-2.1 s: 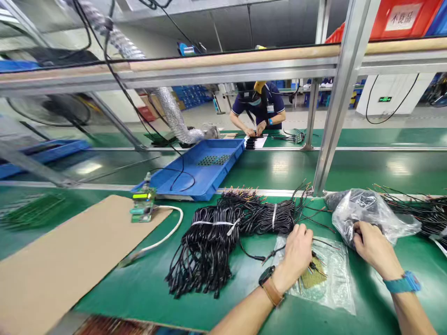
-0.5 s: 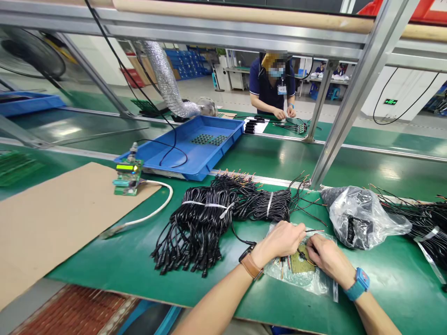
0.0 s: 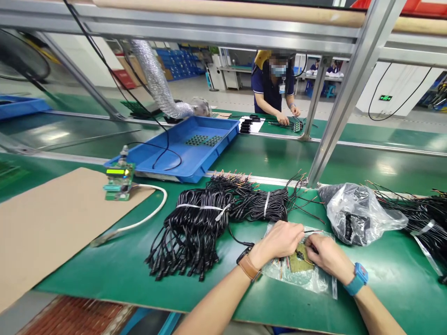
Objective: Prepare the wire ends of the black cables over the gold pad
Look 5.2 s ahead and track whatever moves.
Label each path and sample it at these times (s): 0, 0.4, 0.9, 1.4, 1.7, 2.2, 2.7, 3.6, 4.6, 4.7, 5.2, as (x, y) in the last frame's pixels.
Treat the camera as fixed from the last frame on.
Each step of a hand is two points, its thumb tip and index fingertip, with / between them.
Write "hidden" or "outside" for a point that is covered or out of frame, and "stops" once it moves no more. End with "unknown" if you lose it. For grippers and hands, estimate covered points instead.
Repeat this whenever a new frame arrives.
left hand: (302, 235)/(297, 239) (303, 238)/(300, 237) (302, 239)/(298, 243) (300, 237)/(300, 242) (296, 236)/(297, 240) (298, 235)/(297, 239) (310, 241)/(315, 240) (309, 235)/(312, 239) (304, 233)/(305, 238) stops
right hand: (310, 248)/(309, 253) (316, 232)/(312, 233) (319, 229)/(317, 228) (317, 230)/(314, 232) (317, 232)/(312, 236) (314, 233)/(310, 240) (327, 225)/(321, 218) (314, 239)/(309, 234) (313, 238)/(309, 237) (312, 239)/(308, 238) (309, 239)/(306, 241)

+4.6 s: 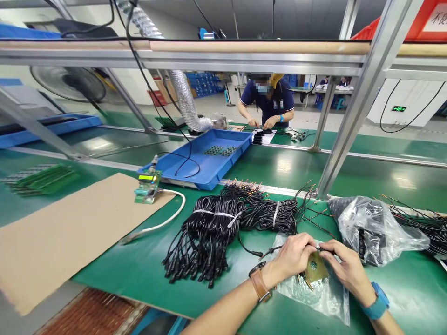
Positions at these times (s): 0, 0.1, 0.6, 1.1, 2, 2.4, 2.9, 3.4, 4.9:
black cable with stripped wire ends: (315, 248) (315, 248) (313, 253) (315, 248) (312, 248) (313, 252) (313, 250) (313, 250) (309, 267)
left hand: (313, 247)/(314, 252) (312, 247)/(314, 253) (312, 249)/(315, 255) (311, 247)/(313, 252) (310, 247)/(310, 256) (310, 250)/(311, 257) (310, 250)/(312, 255) (310, 248)/(311, 256) (311, 245)/(318, 239)
right hand: (323, 253)/(319, 251) (322, 254)/(318, 252) (319, 253)/(315, 256) (320, 252)/(318, 252) (320, 253)/(319, 256) (318, 256)/(316, 259) (317, 254)/(315, 256) (324, 256)/(322, 244) (356, 238)/(353, 235)

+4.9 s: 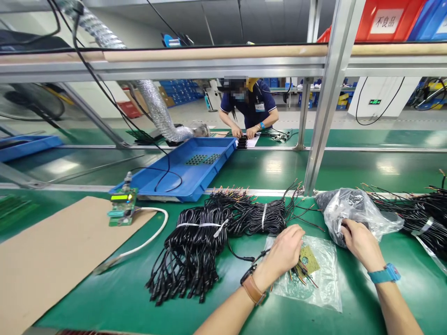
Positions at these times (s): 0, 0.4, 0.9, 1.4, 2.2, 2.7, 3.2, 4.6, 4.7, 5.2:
black cable with stripped wire ends: hidden (300, 217) (302, 219) (302, 249) (305, 247) (305, 244) (310, 247) (307, 243) stops
small black connector sleeve: hidden hidden hidden (339, 228) (327, 231) (320, 233) (316, 236) (311, 242) stops
left hand: (301, 241)/(308, 235) (296, 229)/(297, 227) (299, 230)/(300, 231) (303, 251)/(302, 254) (297, 247)/(301, 251) (302, 248)/(300, 251) (310, 251)/(314, 252) (306, 247)/(306, 253) stops
right hand: (343, 228)/(341, 226) (342, 229)/(341, 229) (342, 229)/(341, 229) (339, 231)/(338, 228) (314, 246)/(312, 252) (320, 235)/(318, 235) (318, 235)/(315, 235) (312, 242)/(310, 241) (312, 242)/(311, 241) (310, 248)/(309, 246)

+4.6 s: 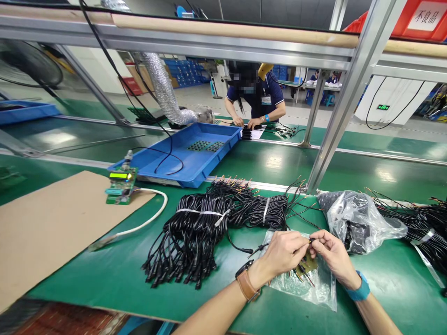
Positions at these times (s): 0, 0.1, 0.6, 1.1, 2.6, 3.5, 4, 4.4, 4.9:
left hand: (307, 245)/(305, 251) (307, 245)/(305, 251) (305, 243)/(304, 250) (301, 239)/(302, 241) (301, 242)/(303, 250) (300, 242)/(300, 249) (302, 242)/(303, 247) (299, 243)/(300, 248) (299, 243)/(299, 249)
right hand: (314, 241)/(311, 240) (313, 241)/(311, 240) (310, 246)/(308, 244) (310, 244)/(308, 239) (307, 248)/(305, 249) (307, 247)/(306, 248) (308, 246)/(307, 246) (306, 247)/(306, 248) (305, 246)/(304, 249)

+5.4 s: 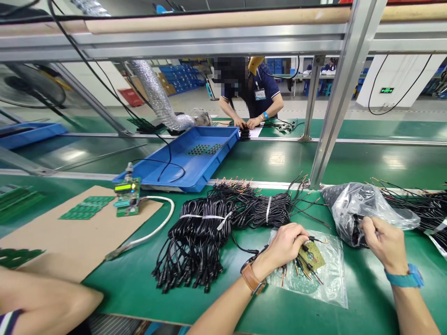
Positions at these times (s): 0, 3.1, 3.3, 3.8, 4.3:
black cable with stripped wire ends: hidden hidden hidden (306, 184) (317, 252)
left hand: (305, 237)/(307, 243) (280, 297)/(272, 292) (302, 231)/(299, 225) (307, 196)/(308, 196) (313, 246)/(310, 249)
right hand: (362, 221)/(359, 228) (348, 217)/(348, 222) (352, 216)/(350, 217) (351, 216)/(349, 217) (336, 229)/(332, 222)

